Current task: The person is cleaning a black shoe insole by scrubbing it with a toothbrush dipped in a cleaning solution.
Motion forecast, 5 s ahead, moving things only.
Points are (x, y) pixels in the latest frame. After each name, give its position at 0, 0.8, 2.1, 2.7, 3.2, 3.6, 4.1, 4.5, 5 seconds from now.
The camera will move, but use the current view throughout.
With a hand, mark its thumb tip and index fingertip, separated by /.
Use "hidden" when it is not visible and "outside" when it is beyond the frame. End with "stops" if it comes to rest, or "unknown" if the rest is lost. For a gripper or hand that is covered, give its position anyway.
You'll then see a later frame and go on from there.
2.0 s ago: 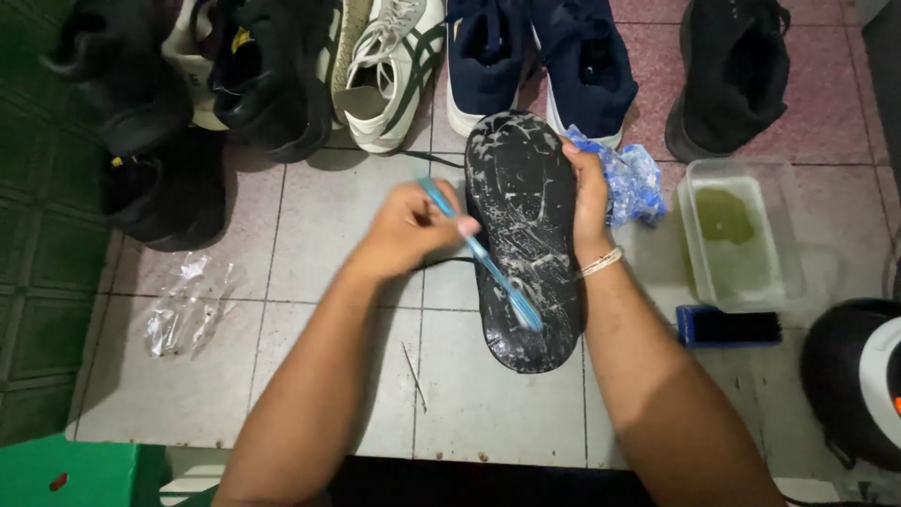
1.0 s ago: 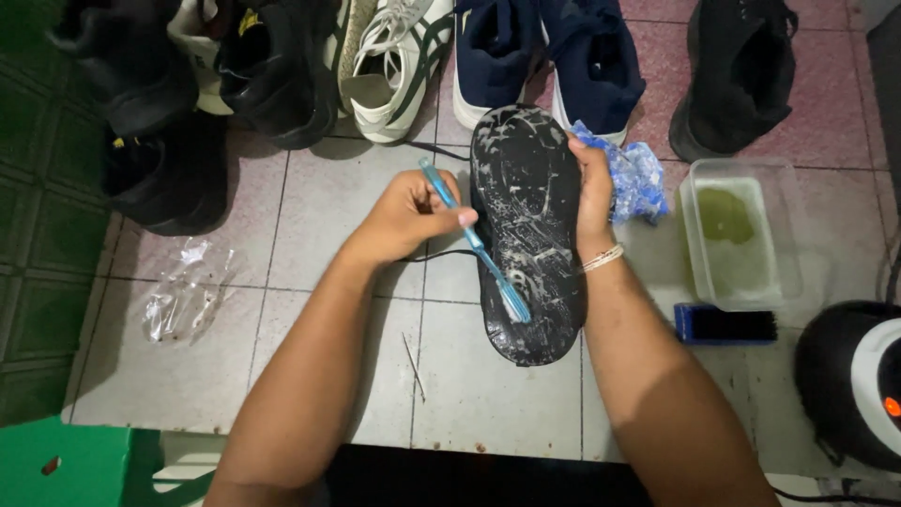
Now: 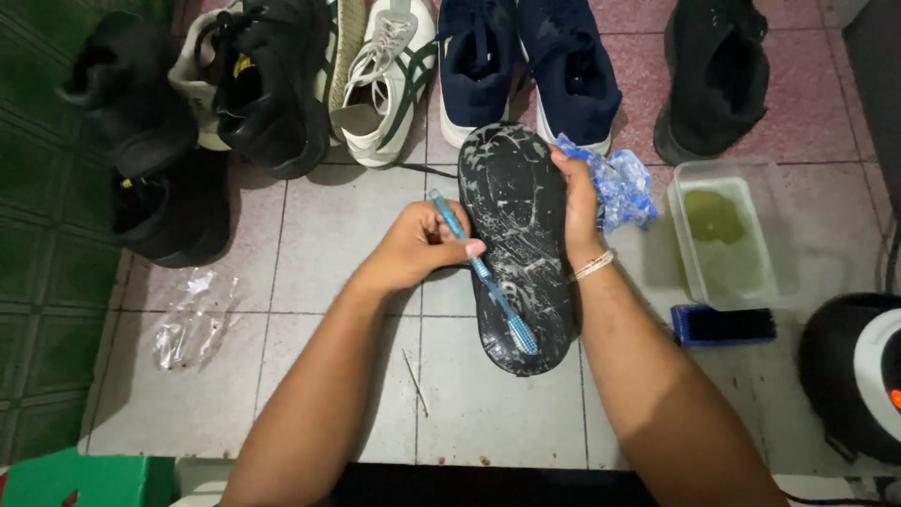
blue toothbrush: (483, 270) (458, 252) (436, 240) (471, 244) (476, 249) (493, 283) (464, 217) (452, 210) (480, 232)
left hand: (481, 251)/(467, 247) (452, 230)/(431, 232) (432, 222)/(411, 223) (464, 222)/(437, 231) (475, 227)/(445, 242) (495, 266)/(466, 262) (451, 202)/(426, 224) (436, 187)/(421, 206) (474, 208)/(453, 225)

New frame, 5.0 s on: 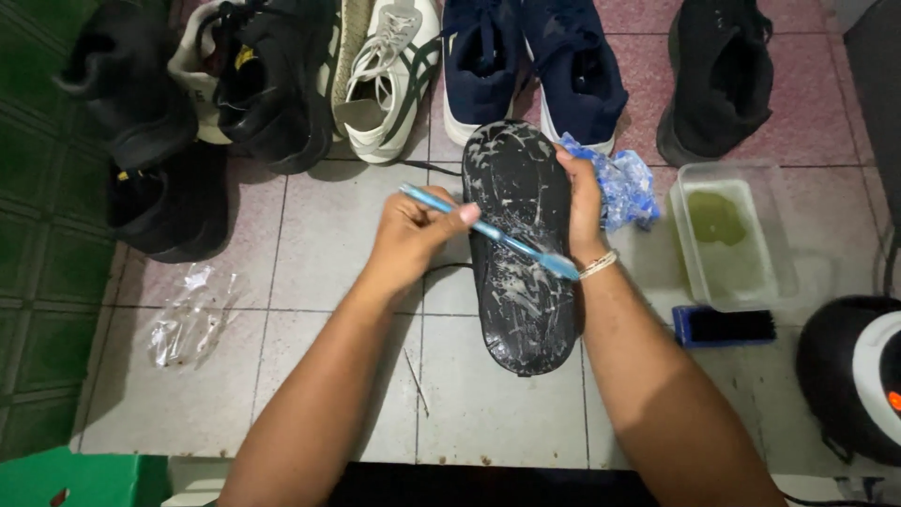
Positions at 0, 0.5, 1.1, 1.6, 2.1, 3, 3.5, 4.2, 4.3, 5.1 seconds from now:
black shoe with soapy sole: (522, 248) (521, 248) (521, 247) (523, 247) (521, 248) (522, 252) (520, 251) (526, 267) (529, 267) (535, 265)
blue toothbrush: (489, 231) (445, 192) (435, 183) (447, 191) (417, 169) (496, 230) (435, 177) (432, 174) (439, 179) (429, 172)
left hand: (483, 207)/(461, 224) (429, 179)/(425, 199) (419, 162)/(416, 190) (438, 171)/(431, 197) (397, 160)/(401, 189) (482, 216)/(471, 226) (415, 166)/(418, 192) (411, 164)/(420, 191) (418, 166)/(425, 195) (408, 159)/(416, 188)
right hand: (556, 153)/(537, 139) (560, 150)/(544, 137) (560, 154)/(544, 142) (562, 151)/(544, 136) (564, 154)/(548, 141) (598, 153)/(554, 145) (602, 152)/(554, 139) (536, 153)/(519, 144) (536, 151)/(520, 146) (538, 147)/(505, 152)

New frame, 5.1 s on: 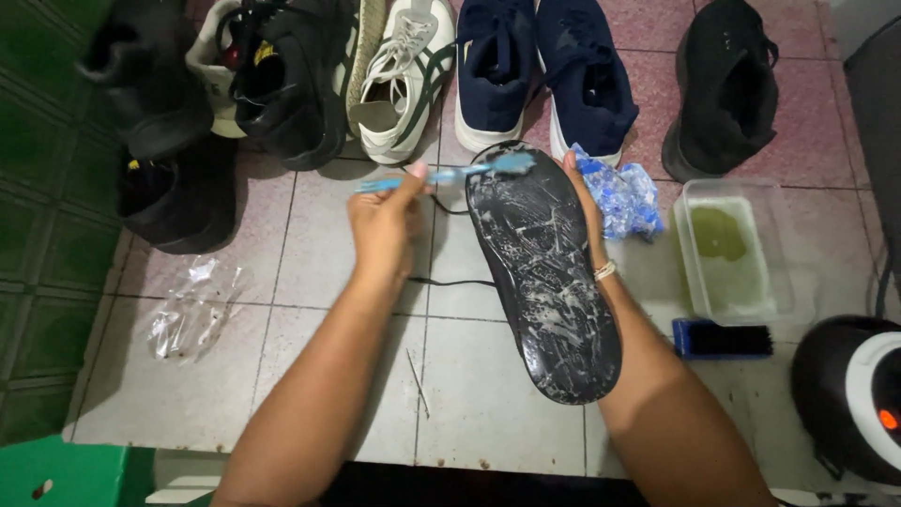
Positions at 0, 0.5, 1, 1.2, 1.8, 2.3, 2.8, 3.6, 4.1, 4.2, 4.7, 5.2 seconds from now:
black shoe with soapy sole: (543, 272) (546, 272) (522, 256) (519, 249) (510, 259) (519, 273) (518, 275) (521, 278) (530, 275) (530, 276) (518, 274) (506, 263)
blue toothbrush: (445, 176) (500, 229) (485, 211) (484, 199) (474, 207) (493, 214) (507, 216) (520, 219) (543, 197) (546, 191) (589, 172) (608, 181)
left hand: (425, 162)/(431, 190) (481, 208)/(471, 228) (470, 180)/(460, 203) (470, 165)/(468, 174) (461, 168)/(455, 181) (484, 175)/(474, 192) (500, 176)/(477, 193) (491, 172)/(478, 198) (481, 168)/(485, 167) (512, 178)/(517, 178) (484, 201)/(502, 177) (433, 170)/(488, 168)
right hand: (552, 156)/(518, 159) (569, 153)/(532, 148) (570, 154)/(551, 150) (572, 150)/(550, 149) (567, 159)/(551, 154) (576, 170)/(547, 160) (509, 214)/(516, 189) (509, 226)/(515, 201) (530, 202)/(549, 170) (537, 194)/(562, 160) (582, 176)/(610, 128) (600, 172)/(615, 155)

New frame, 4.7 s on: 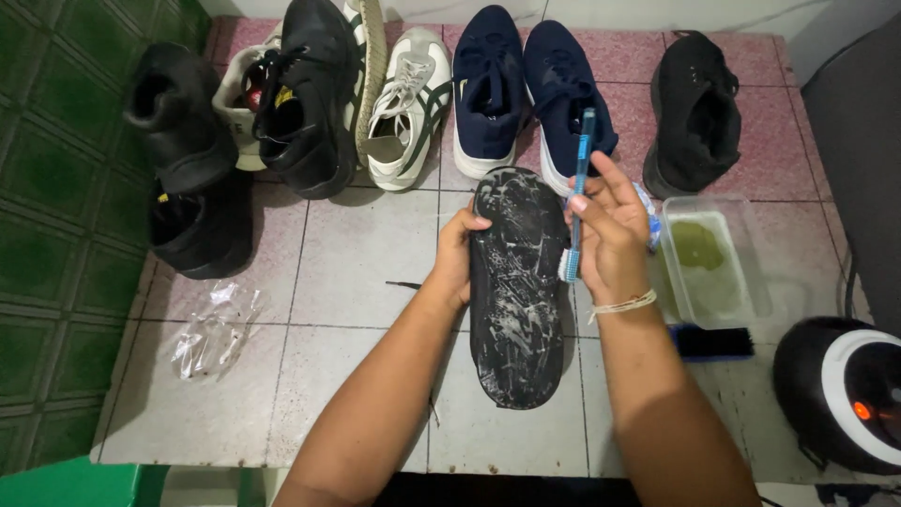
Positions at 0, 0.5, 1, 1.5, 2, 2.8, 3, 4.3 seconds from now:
blue toothbrush: (579, 194) (595, 201) (583, 213) (578, 221) (577, 228) (604, 203) (597, 217) (596, 204)
left hand: (486, 222)/(500, 200) (439, 196)/(488, 193) (440, 191)/(492, 192) (449, 190)/(492, 191) (460, 191)/(497, 190) (461, 187)/(510, 194) (463, 179)/(516, 189) (475, 189)/(511, 198)
right hand: (572, 198)/(595, 155) (588, 194)/(600, 179) (564, 207)/(576, 212) (558, 218)/(576, 215) (564, 224)/(578, 220) (594, 201)/(609, 202) (585, 209)/(599, 209) (587, 196)/(601, 198)

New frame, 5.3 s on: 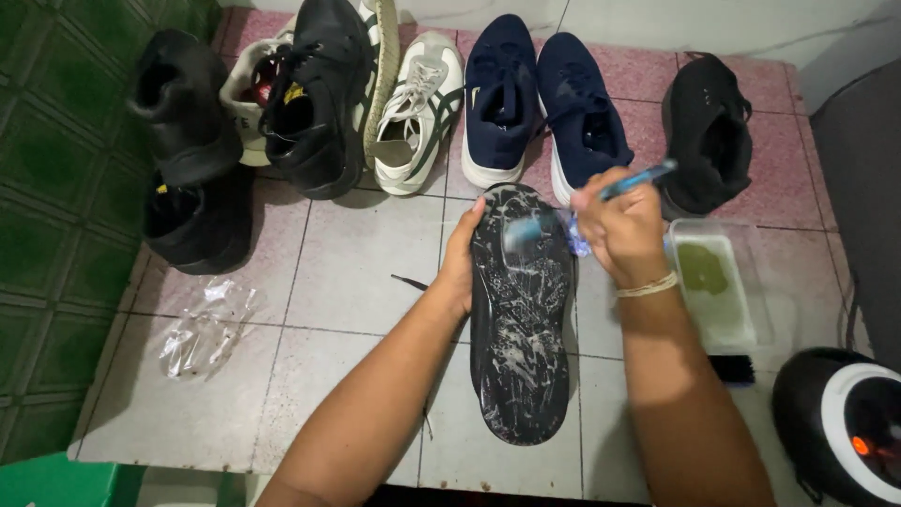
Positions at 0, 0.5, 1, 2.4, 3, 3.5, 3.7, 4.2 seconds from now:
blue toothbrush: (590, 199) (603, 206) (599, 204) (585, 230) (582, 224) (583, 216) (573, 234) (594, 227)
right hand: (574, 195)/(590, 199) (588, 200)/(602, 204) (583, 200)/(595, 206) (566, 229)/(576, 229) (557, 224)/(570, 221) (558, 210)/(568, 213) (547, 237)/(567, 230) (575, 224)/(591, 223)

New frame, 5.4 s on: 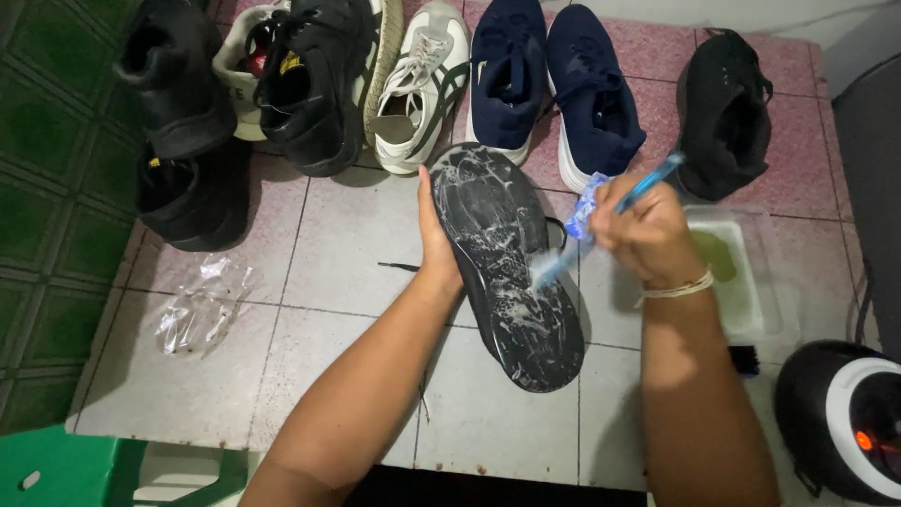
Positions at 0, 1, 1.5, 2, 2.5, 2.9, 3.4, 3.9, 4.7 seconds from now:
blue toothbrush: (608, 218) (599, 217) (600, 211) (598, 206) (597, 201) (587, 239) (584, 240) (577, 239) (589, 199)
left hand: (423, 165)/(471, 161) (423, 166)/(470, 161) (425, 165)/(473, 160) (428, 163)/(476, 159) (430, 160)/(476, 156) (445, 161)/(493, 163) (451, 162)/(499, 169) (457, 161)/(504, 167) (462, 159)/(509, 169)
right hand: (590, 219)/(607, 218) (582, 224)/(591, 225) (585, 214)/(592, 215) (582, 204)/(594, 209) (578, 200)/(590, 202) (567, 247)/(583, 235) (565, 246)/(579, 233) (556, 248)/(571, 234) (569, 199)/(576, 202)

